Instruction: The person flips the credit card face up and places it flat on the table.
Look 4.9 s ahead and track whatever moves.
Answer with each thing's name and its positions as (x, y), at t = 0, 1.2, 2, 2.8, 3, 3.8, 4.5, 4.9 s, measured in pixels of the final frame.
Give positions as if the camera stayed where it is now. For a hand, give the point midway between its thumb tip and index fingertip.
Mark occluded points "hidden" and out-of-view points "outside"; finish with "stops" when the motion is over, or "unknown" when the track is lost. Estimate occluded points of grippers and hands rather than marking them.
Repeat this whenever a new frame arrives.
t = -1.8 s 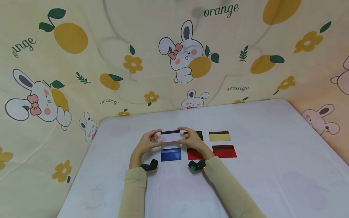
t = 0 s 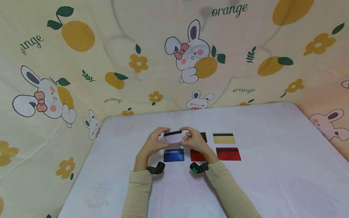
left hand: (174, 136) (178, 137) (178, 137) (174, 131) (175, 131) (176, 130) stops
right hand: (182, 136) (180, 138) (180, 136) (177, 138) (176, 138) (175, 139) (177, 139) (178, 138)

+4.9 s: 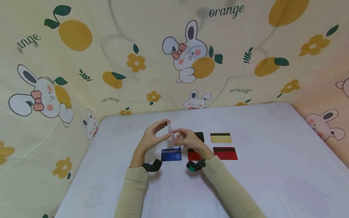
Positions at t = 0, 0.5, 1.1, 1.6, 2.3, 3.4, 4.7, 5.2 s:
left hand: (172, 128) (171, 126) (170, 126) (168, 128) (166, 131) (165, 135) (167, 138) (167, 138)

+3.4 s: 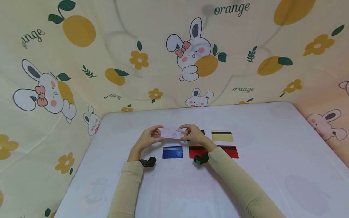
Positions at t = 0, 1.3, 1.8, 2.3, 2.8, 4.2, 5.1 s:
left hand: (167, 133) (169, 136) (169, 136) (169, 136) (169, 136) (168, 139) (168, 149)
right hand: (183, 134) (184, 136) (184, 136) (184, 136) (184, 135) (183, 140) (183, 149)

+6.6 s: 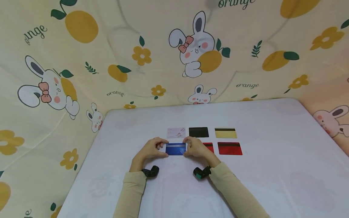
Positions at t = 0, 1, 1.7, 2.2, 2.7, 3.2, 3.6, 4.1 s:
left hand: (171, 149) (171, 147) (170, 146) (171, 146) (174, 146) (178, 142) (181, 144) (181, 144)
right hand: (186, 148) (186, 148) (185, 144) (185, 142) (184, 142) stops

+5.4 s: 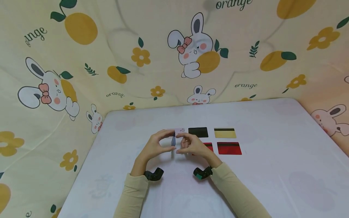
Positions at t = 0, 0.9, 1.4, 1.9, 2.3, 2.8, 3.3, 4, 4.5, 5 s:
left hand: (178, 140) (177, 138) (177, 138) (175, 137) (173, 137) (171, 138) (170, 138) (169, 140) (168, 141) (169, 144)

